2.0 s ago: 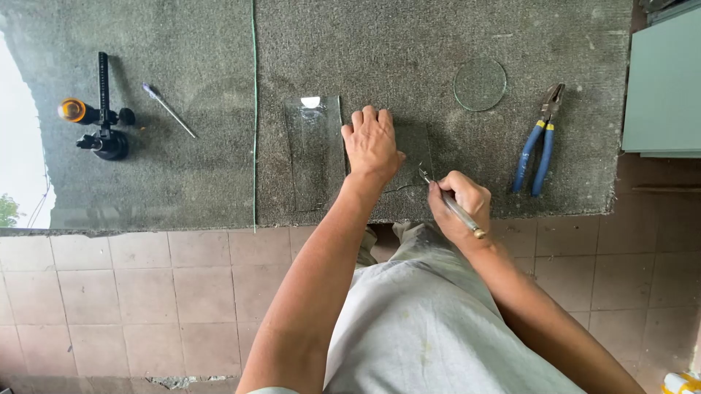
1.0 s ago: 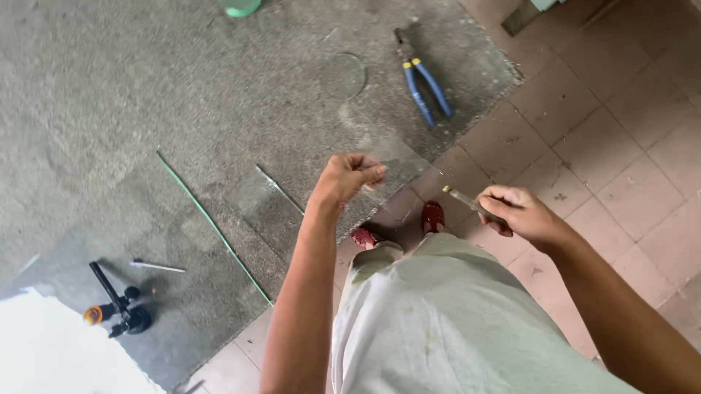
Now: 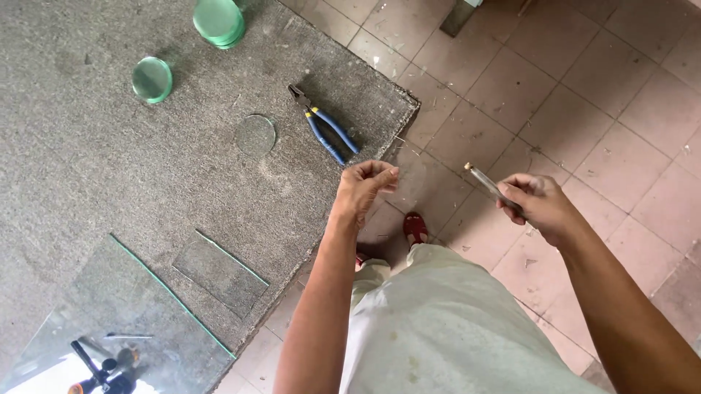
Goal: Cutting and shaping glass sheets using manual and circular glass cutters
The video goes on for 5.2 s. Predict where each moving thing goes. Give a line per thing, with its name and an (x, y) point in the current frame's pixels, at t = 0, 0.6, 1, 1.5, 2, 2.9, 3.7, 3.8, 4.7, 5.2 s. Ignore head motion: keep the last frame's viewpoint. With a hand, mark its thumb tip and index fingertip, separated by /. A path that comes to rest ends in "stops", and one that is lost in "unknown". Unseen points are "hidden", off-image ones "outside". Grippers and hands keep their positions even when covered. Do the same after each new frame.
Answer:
pen-style glass cutter with brass end: (493, 189) (470, 155) (476, 201) (393, 221) (186, 220) (207, 259) (233, 276) (234, 276) (220, 301) (228, 298)
clear glass piece cut into a disc: (407, 178) (413, 180) (273, 165) (249, 143) stops
clear glass strip cut down to a disc: (221, 274) (221, 274) (221, 274) (221, 274) (221, 274) (240, 282) (241, 282) (243, 281) (255, 290) (262, 290)
left hand: (399, 171)/(396, 173) (408, 176)/(409, 180) (268, 171)/(272, 173) (253, 228)/(246, 224) (291, 335)/(291, 334) (270, 300)/(282, 300) (271, 300)/(280, 300) (271, 299)/(280, 299) (274, 305)/(284, 303) (272, 307)/(280, 302)
right hand: (500, 186)/(500, 198) (472, 156)/(473, 169) (482, 209)/(479, 212) (390, 244)/(394, 239) (209, 229)/(197, 222) (203, 279)/(218, 279) (234, 294)/(233, 289) (236, 294)/(237, 288) (220, 319)/(223, 312) (226, 315)/(234, 310)

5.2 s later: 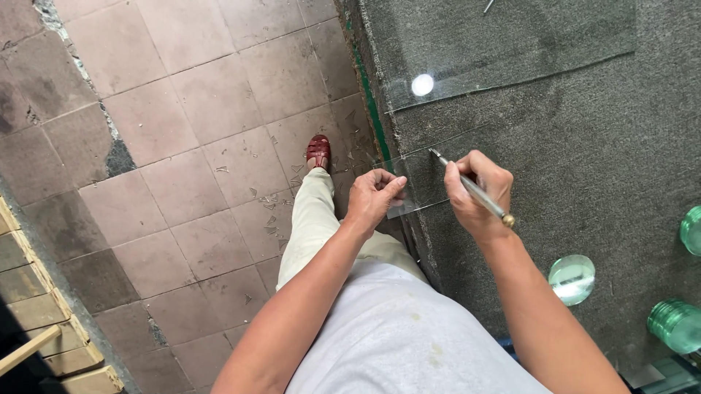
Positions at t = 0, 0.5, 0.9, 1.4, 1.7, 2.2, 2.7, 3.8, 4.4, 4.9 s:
pen-style glass cutter with brass end: (473, 188) (472, 199) (449, 201) (450, 199) (527, 233) (515, 350) (499, 334) (475, 328) (440, 365) outside
clear glass strip cut down to a disc: (429, 177) (436, 176) (435, 174) (432, 178) (468, 172) stops
clear glass square cut into a disc: hidden hidden hidden hidden (428, 186) (504, 241) (496, 249) (491, 252) (466, 301) (458, 340)
left hand: (405, 177)/(401, 184) (398, 180)/(396, 183) (393, 178)/(392, 182) (385, 181)/(384, 184) (408, 188)/(410, 184) (491, 248)/(486, 240) (483, 230)/(492, 212) (495, 244)/(516, 218) (479, 304)/(478, 295) (476, 355)/(476, 345)
right hand: (454, 162)/(452, 177) (476, 204)/(472, 160) (465, 211)/(456, 166) (466, 208)/(456, 167) (512, 218)/(506, 198) (512, 323)/(513, 324) (504, 311)/(504, 312) (484, 303)/(484, 313) (439, 375)/(431, 367) outside

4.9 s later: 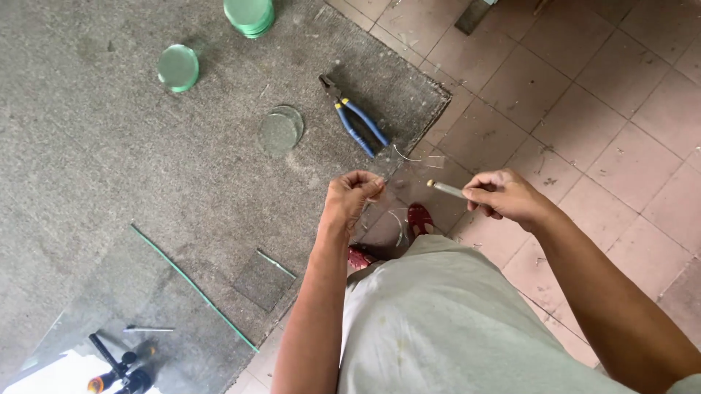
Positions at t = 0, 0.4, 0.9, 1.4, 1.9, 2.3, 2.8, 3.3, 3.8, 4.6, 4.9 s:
pen-style glass cutter with brass end: (457, 193) (487, 179) (460, 204) (252, 234) (249, 270) (273, 228) (272, 254) (280, 260) (247, 278) (253, 276) (245, 244)
clear glass strip cut down to a disc: (264, 280) (264, 280) (264, 280) (264, 280) (275, 294) (279, 295) (278, 295) (278, 295) (279, 292) (281, 291) (271, 317)
clear glass square cut into a disc: (386, 197) (343, 167) (264, 146) stops
left hand: (384, 181)/(379, 180) (343, 161)/(338, 161) (258, 153)/(232, 155) (321, 329)/(320, 326) (295, 293)/(304, 296) (291, 290)/(302, 293) (292, 290)/(301, 294) (293, 290)/(302, 292) (290, 290)/(301, 292) (292, 287)/(302, 289) (286, 308)/(294, 311)
right hand: (465, 194)/(465, 201) (495, 184)/(496, 194) (460, 218)/(464, 220) (266, 241)/(266, 239) (261, 272)/(269, 265) (272, 252)/(270, 248) (270, 273)/(271, 271) (275, 275)/(277, 270) (243, 293)/(246, 290) (250, 292)/(255, 286) (242, 262)/(264, 255)

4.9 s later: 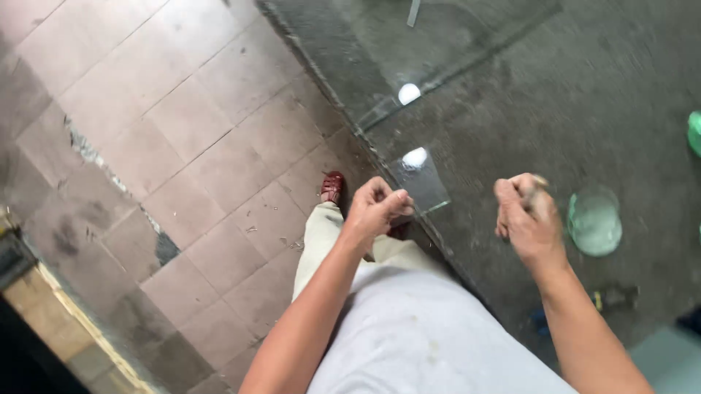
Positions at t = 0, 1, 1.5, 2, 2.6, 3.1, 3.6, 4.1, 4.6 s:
pen-style glass cutter with brass end: (528, 195) (429, 352) (438, 373) (478, 366) (488, 361) (489, 366) (492, 362) (497, 368) (477, 391)
clear glass strip cut down to a disc: (417, 184) (441, 283) (448, 310) (460, 330) (461, 312) (461, 321) (456, 351) (483, 327) (494, 338)
left hand: (412, 193)/(402, 197) (427, 264)/(422, 260) (441, 287)/(435, 281) (444, 310)/(440, 305) (444, 294)/(440, 290) (442, 303)/(440, 298) (446, 344)/(445, 337) (467, 316)/(462, 310) (477, 324)/(473, 321)
right hand: (503, 179)/(499, 204) (424, 351)/(415, 349) (432, 371)/(424, 367) (470, 365)/(464, 360) (480, 364)/(472, 355) (478, 363)/(470, 360) (456, 344)/(452, 344) (482, 356)/(467, 345) outside/(456, 385)

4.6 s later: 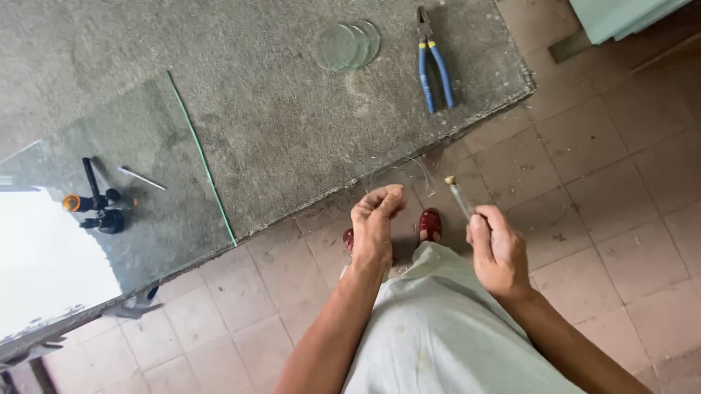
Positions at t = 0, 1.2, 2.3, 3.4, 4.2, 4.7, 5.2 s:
pen-style glass cutter with brass end: (464, 205) (364, 133) outside stops
blue-handled pliers: (432, 59) (432, 59) (400, 207) (368, 226) (388, 225) (412, 109) (411, 103)
clear glass strip cut down to a disc: (400, 184) (305, 204) (311, 176) (321, 174) (322, 177) hidden hidden
left hand: (402, 187)/(401, 188) (311, 215)/(303, 210) (309, 174)/(288, 164) (323, 178)/(298, 163) (325, 187)/(302, 170) unknown
right hand: (478, 219)/(471, 216) (380, 146)/(377, 135) (402, 234)/(395, 231) (375, 240)/(376, 242) (395, 248)/(383, 242) (409, 136)/(414, 127) (352, 94)/(353, 95)

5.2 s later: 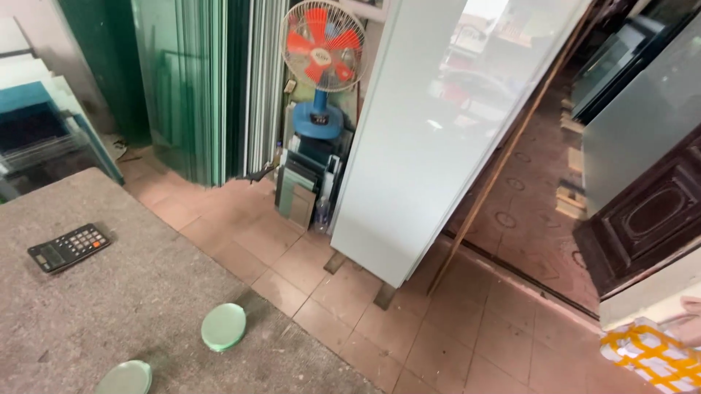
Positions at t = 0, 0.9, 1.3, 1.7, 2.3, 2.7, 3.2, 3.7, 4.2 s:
clear glass disc: (271, 359) (271, 359) (260, 365) (254, 364) (237, 384) (195, 369) hidden hidden hidden
clear glass piece cut into a disc: (262, 367) (262, 367) (255, 369) (255, 365) (239, 384) (197, 370) hidden hidden hidden
clear glass strip cut down to a disc: hidden (238, 378) (248, 372) (252, 366) (237, 384) (195, 369) hidden hidden hidden
clear glass square cut into a disc: (252, 372) (252, 372) (253, 371) (255, 365) (240, 384) (198, 370) hidden hidden hidden
short stack of green glass discs: (124, 380) (124, 380) (124, 380) (124, 380) (124, 380) (124, 380) (153, 275) (153, 284) hidden
left hand: (215, 367)/(213, 362) (227, 390)/(210, 389) (253, 386)/(227, 376) (259, 390)/(231, 373) outside/(217, 374) (226, 368)/(172, 358) (186, 306)/(149, 276) (203, 295)/(168, 269) outside
right hand: outside (282, 337)/(282, 330) (279, 363)/(277, 345) (257, 374)/(269, 345) outside/(248, 383) (254, 367)/(258, 356) (291, 342)/(295, 338) (301, 355)/(316, 327) (328, 365)/(329, 334)

